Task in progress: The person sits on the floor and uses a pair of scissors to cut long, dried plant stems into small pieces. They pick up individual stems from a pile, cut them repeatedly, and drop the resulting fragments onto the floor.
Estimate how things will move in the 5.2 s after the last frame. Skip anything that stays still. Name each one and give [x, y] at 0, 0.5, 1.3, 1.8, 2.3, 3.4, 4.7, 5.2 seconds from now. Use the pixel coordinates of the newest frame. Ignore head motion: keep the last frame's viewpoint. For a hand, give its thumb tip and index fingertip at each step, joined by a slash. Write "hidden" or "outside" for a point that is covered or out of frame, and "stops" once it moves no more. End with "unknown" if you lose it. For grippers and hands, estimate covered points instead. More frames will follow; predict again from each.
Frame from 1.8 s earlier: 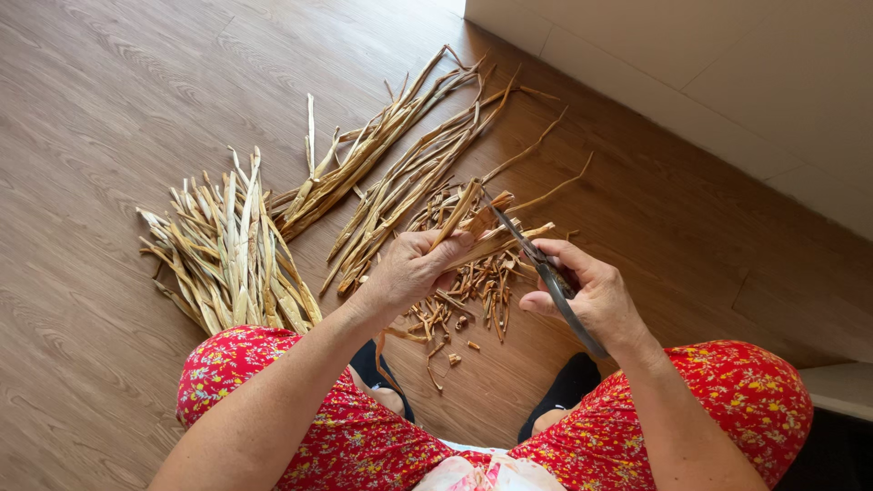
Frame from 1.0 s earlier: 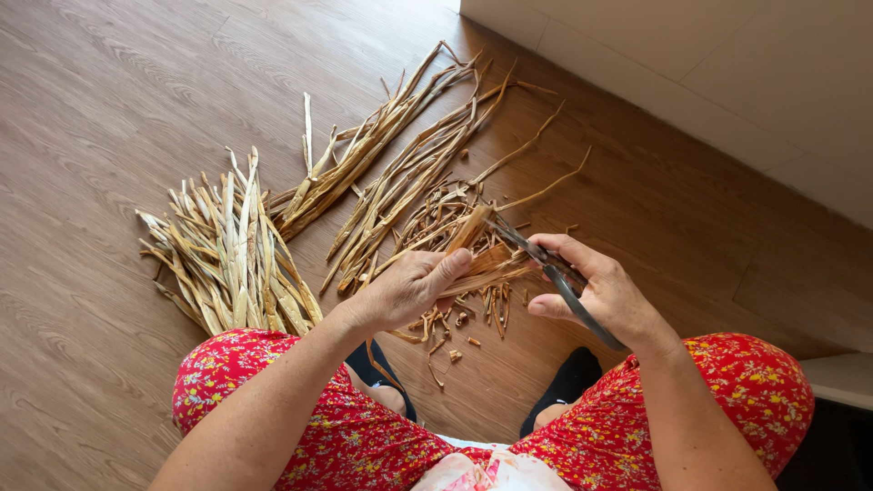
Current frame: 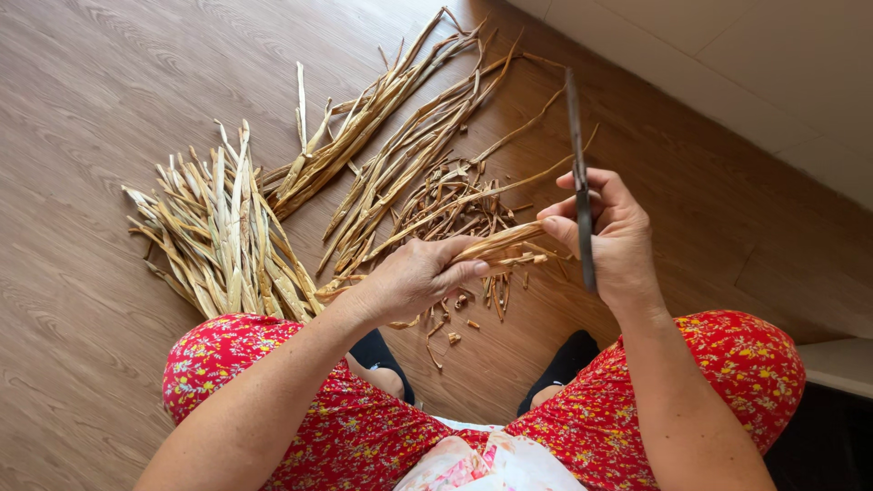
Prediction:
metal scissors with dark handles: [580, 184] [644, 166] [566, 199] [591, 186] [584, 174] [461, 313] [516, 246] [498, 262]
bunch of dried plant stems: [436, 266] [416, 251] [443, 249] [469, 257] [466, 257] [330, 242] [371, 272] [364, 267]
left hand: [485, 267]/[491, 249] [454, 247]/[450, 252] [466, 228]/[478, 246] [478, 253]/[485, 269] [494, 267]/[494, 231] [302, 194]/[324, 188] [382, 283]/[403, 278] [365, 283]/[391, 277]
right hand: [545, 220]/[564, 182] [603, 188]/[630, 161] [515, 212]/[530, 197] [536, 204]/[553, 184] [532, 203]/[547, 177] [438, 341]/[440, 320] [504, 259]/[500, 251] [495, 264]/[484, 261]

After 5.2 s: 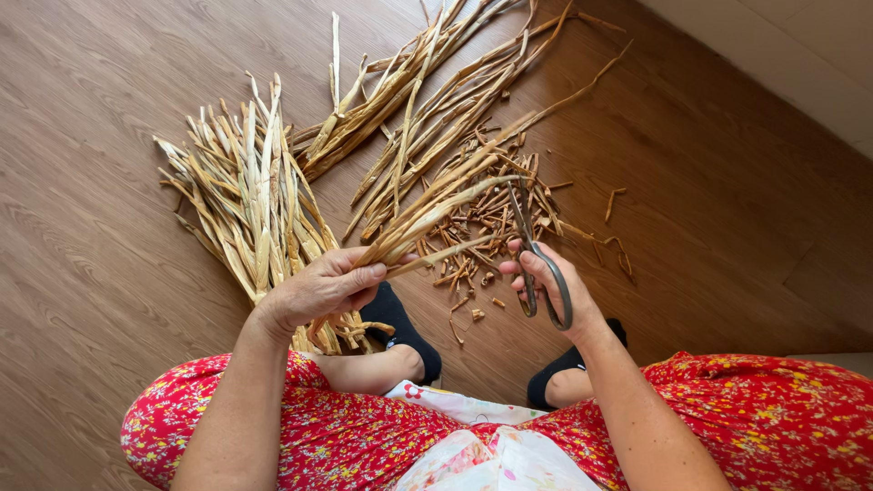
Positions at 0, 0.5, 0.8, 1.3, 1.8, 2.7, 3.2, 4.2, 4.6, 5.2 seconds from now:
metal scissors with dark handles: [529, 250] [558, 244] [485, 283] [510, 257] [454, 243] [496, 208] [492, 225] [514, 250] stops
bunch of dried plant stems: [382, 252] [361, 236] [358, 233] [348, 235] [250, 193] [314, 161] [260, 264] hidden hidden hidden
left hand: [382, 271]/[411, 264] [366, 253]/[396, 242] [362, 248]/[392, 235] [361, 240]/[385, 238] [259, 192]/[285, 168] [330, 188]/[341, 174] [271, 284]/[255, 280] [394, 180]/[381, 168] [403, 190]/[390, 179] [401, 199]/[389, 194]
right hand: [526, 254]/[514, 246] [546, 247]/[535, 243] [483, 296]/[473, 277] [506, 266]/[491, 264] [422, 285]/[439, 243] [481, 213]/[476, 212] [473, 230]/[474, 227] [496, 259]/[497, 252] stops

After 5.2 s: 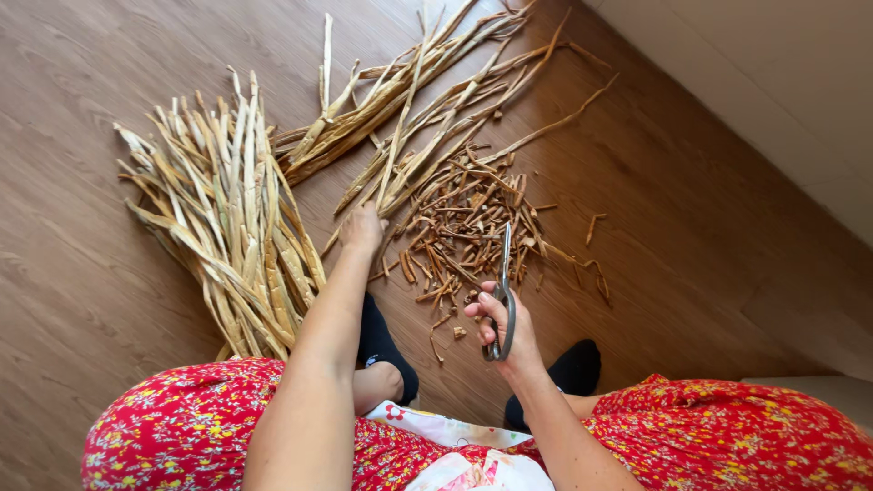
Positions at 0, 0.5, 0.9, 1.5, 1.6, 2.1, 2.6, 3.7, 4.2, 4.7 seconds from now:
metal scissors with dark handles: [503, 288] [511, 283] [520, 276] [518, 276] [509, 280] [473, 305] [438, 343] [508, 293] stops
bunch of long dried stems: [416, 143] [431, 135] [479, 190] [486, 215] [497, 228] [455, 250] [360, 210] [366, 234] [383, 248] [401, 271]
left hand: [385, 223]/[372, 217] [413, 202]/[421, 204] [472, 251]/[481, 254] [483, 287]/[484, 274] [490, 300]/[486, 289] [459, 239]/[469, 243] [339, 121]/[358, 105] [394, 251]/[404, 236] [413, 265]/[423, 256] [427, 291]/[437, 277]
right hand: [485, 297]/[486, 288] [490, 290]/[493, 281] [502, 279]/[508, 273] [495, 285]/[507, 274] [485, 288]/[501, 275] [455, 324]/[463, 298] [426, 363]/[425, 339] [490, 315]/[495, 277] stops

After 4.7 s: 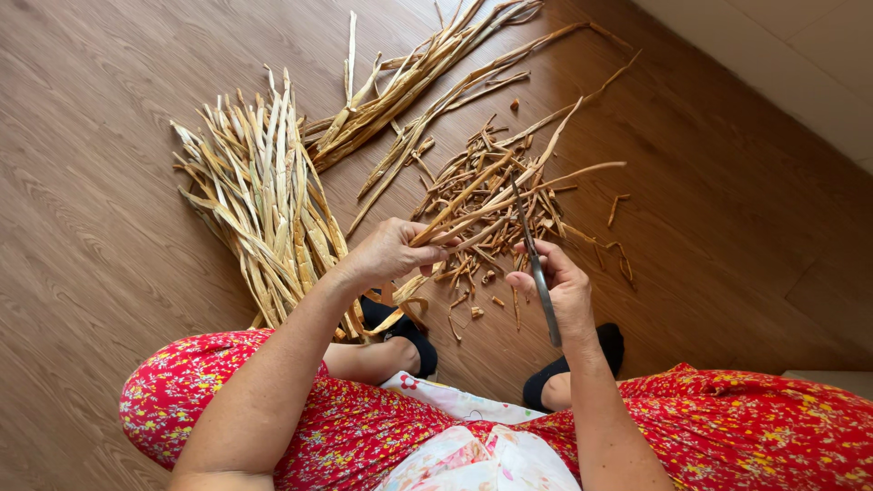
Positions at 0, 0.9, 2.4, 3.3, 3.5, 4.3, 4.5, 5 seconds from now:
metal scissors with dark handles: [533, 258] [556, 249] [614, 241] [608, 234] [597, 233] [563, 232] stops
bunch of long dried stems: [423, 237] [422, 244] [297, 127] [257, 228] hidden hidden hidden hidden
bunch of thin dried stems: [436, 112] [436, 112] [436, 112] [436, 112] [436, 112] [424, 59] [425, 64] [426, 47]
left hand: [447, 256]/[457, 244] [440, 270]/[454, 258] [305, 117]/[293, 80] [290, 270]/[242, 267] [239, 180]/[233, 192] [388, 175]/[385, 170] [391, 189]/[380, 181] [426, 138]/[428, 144]
right hand: [508, 277]/[519, 244] [540, 256]/[537, 238] [589, 238]/[591, 219] [585, 239]/[589, 222] [572, 238]/[576, 222] [540, 237]/[550, 224] stops

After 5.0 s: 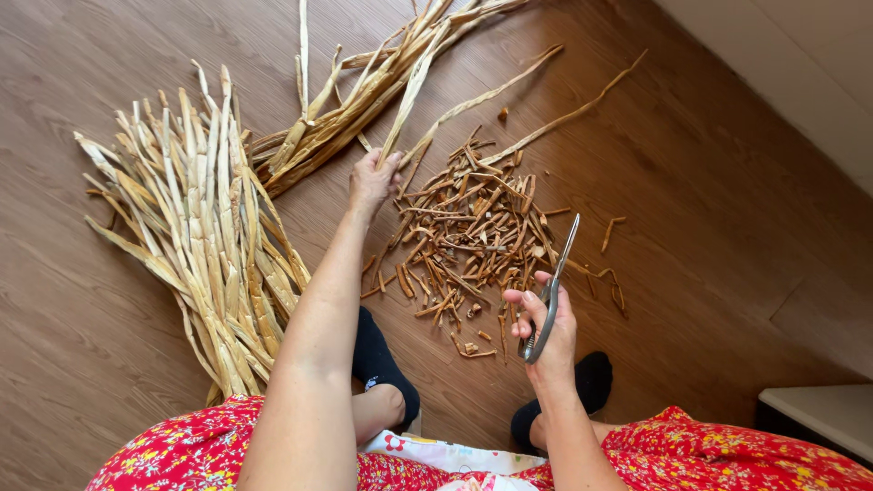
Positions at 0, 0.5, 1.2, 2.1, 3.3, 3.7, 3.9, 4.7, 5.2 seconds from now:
metal scissors with dark handles: [552, 286] [558, 289] [567, 287] [622, 299] [563, 271] [491, 301] [486, 313] [526, 283] [553, 295]
bunch of thin dried stems: [406, 116] [475, 137] [468, 133] [521, 153] [491, 256] [420, 253] [436, 288] [520, 287] [533, 345]
left hand: [397, 157]/[399, 161] [460, 173]/[450, 166] [467, 156]/[470, 153] [499, 181]/[501, 168] [495, 267]/[493, 269] [429, 228]/[443, 220] [442, 239]/[454, 236] [497, 319]/[497, 324] [492, 369]/[536, 342]
right hand: [528, 295]/[538, 277] [536, 296]/[544, 278] [545, 294]/[554, 276] [595, 298]/[609, 285] [533, 269]/[550, 260] [466, 320]/[474, 298] [461, 329]/[469, 304] [497, 296]/[512, 276] [531, 293]/[508, 289]

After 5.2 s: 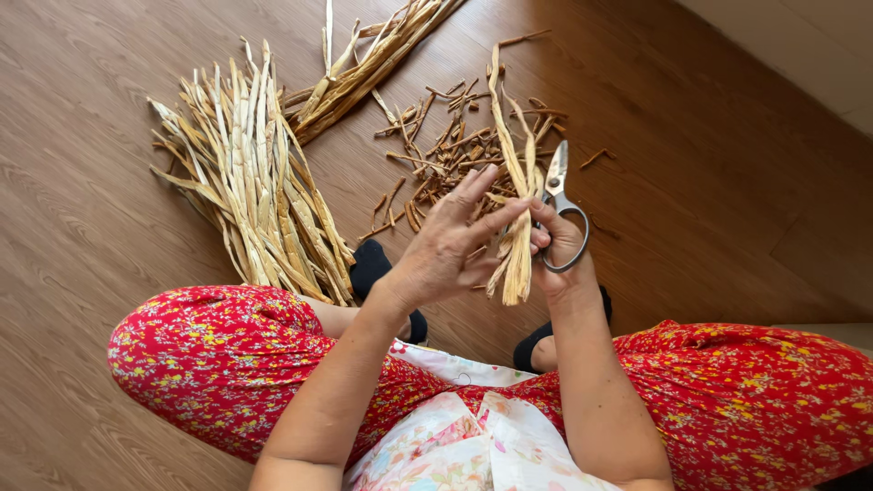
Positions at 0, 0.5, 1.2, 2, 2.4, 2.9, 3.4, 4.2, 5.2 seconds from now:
metal scissors with dark handles: [555, 202] [522, 204] [606, 200] [599, 195] [594, 193] [538, 225] [577, 214] [562, 209] [561, 193]
bunch of thin dried stems: [521, 198] [495, 214] [477, 195] [484, 240] [479, 212] [456, 215] [452, 211] [463, 212] [464, 245]
left hand: [494, 256]/[526, 205] [497, 266]/[530, 230] [481, 199]/[483, 189] [512, 245]/[515, 222] [484, 211]/[499, 215] [469, 217]/[479, 194] [464, 211]/[471, 207] [475, 218]/[495, 213] [509, 250]/[507, 230]
right hand: [534, 201]/[513, 201] [519, 217]/[494, 214] [543, 217]/[567, 193] [544, 206]/[583, 173] [554, 211]/[592, 164] [511, 260]/[536, 208] [543, 229]/[555, 200] [522, 226]/[543, 195] [513, 223]/[538, 190]

